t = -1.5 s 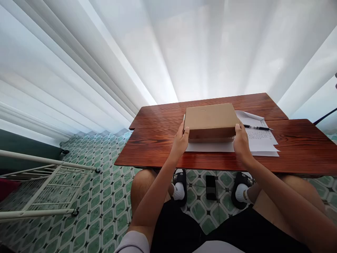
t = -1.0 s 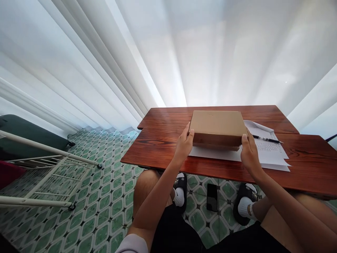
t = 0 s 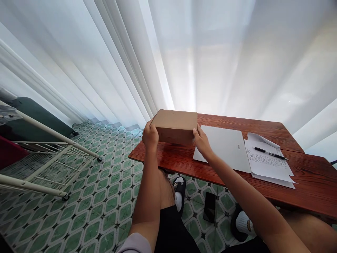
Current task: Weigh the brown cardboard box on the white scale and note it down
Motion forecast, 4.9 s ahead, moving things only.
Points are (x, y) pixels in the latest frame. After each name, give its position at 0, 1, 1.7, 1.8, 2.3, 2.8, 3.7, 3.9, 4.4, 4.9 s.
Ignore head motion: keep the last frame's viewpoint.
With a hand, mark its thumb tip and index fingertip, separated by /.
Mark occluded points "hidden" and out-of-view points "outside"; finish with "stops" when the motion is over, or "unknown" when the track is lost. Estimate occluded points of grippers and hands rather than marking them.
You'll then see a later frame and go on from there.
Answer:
black pen: (270, 153) (270, 153) (270, 153) (270, 153) (270, 153) (270, 153) (282, 137) (302, 139) (318, 164) (309, 162)
left hand: (152, 125)/(155, 120) (156, 128)/(155, 132) (182, 131)/(185, 126) (193, 137)/(196, 134) (219, 160)/(225, 158) (262, 177)/(267, 175) (292, 194)/(287, 189) (289, 193)/(286, 188) (287, 192)/(284, 189) (288, 192)/(287, 188)
right hand: (194, 129)/(193, 121) (191, 136)/(192, 129) (224, 142)/(219, 144) (230, 144)/(225, 147) (275, 145)/(273, 145) (276, 153)/(276, 149) (278, 145)/(277, 147) (284, 143)/(286, 144) (287, 157)/(296, 166) (281, 158)/(288, 165)

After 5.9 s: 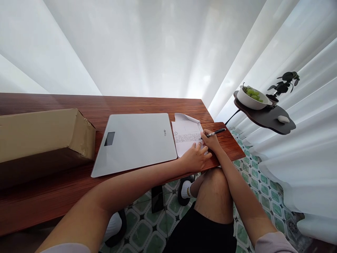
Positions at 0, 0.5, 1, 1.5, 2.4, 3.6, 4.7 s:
black pen: (214, 133) (216, 133) (215, 132) (215, 132) (204, 134) (195, 132) (190, 134)
left hand: (207, 161)/(207, 155) (206, 161)/(207, 156) (206, 160)/(206, 156) (206, 161)/(206, 156) (207, 160)/(206, 158) (186, 171)/(188, 165) outside
right hand: (201, 133)/(205, 138) (202, 132)/(206, 138) (201, 133)/(206, 138) (201, 133)/(206, 138) (202, 131)/(205, 126) (203, 134)/(202, 129) (211, 125)/(206, 134)

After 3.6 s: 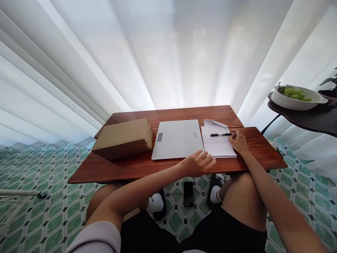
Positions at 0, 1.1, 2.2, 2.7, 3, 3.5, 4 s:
brown cardboard box: (124, 138) (124, 138) (124, 139) (125, 138) (126, 138) (126, 136) (125, 131)
left hand: (211, 165)/(213, 161) (102, 141)/(105, 134) (100, 142)/(99, 135) (101, 143)/(101, 136) (100, 143)/(102, 136) (96, 142)/(99, 135) (89, 143)/(89, 134)
right hand: (231, 138)/(230, 133) (238, 129)/(234, 138) (151, 137)/(161, 130) (141, 137)/(144, 131) (139, 138)/(143, 132) (143, 136)/(146, 132) (148, 134)/(149, 129)

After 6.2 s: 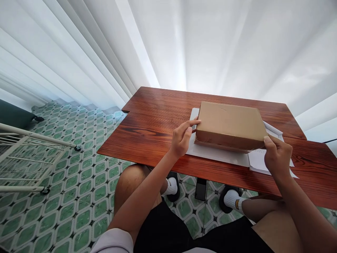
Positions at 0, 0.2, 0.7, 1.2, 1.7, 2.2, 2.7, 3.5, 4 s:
left hand: (191, 126)/(200, 122) (190, 127)/(200, 123) (179, 127)/(183, 121) (160, 138)/(162, 132) (164, 139)/(168, 133) (163, 142)/(171, 135) (166, 141)/(172, 135) (170, 141)/(175, 138) (170, 141)/(174, 141)
right hand: (265, 137)/(255, 139) (265, 139)/(256, 146) (290, 143)/(273, 148) (234, 174)/(237, 173) (216, 174)/(219, 173) (218, 171)/(222, 173) (221, 163)/(226, 170) (223, 161)/(227, 168) (217, 175)/(223, 178)

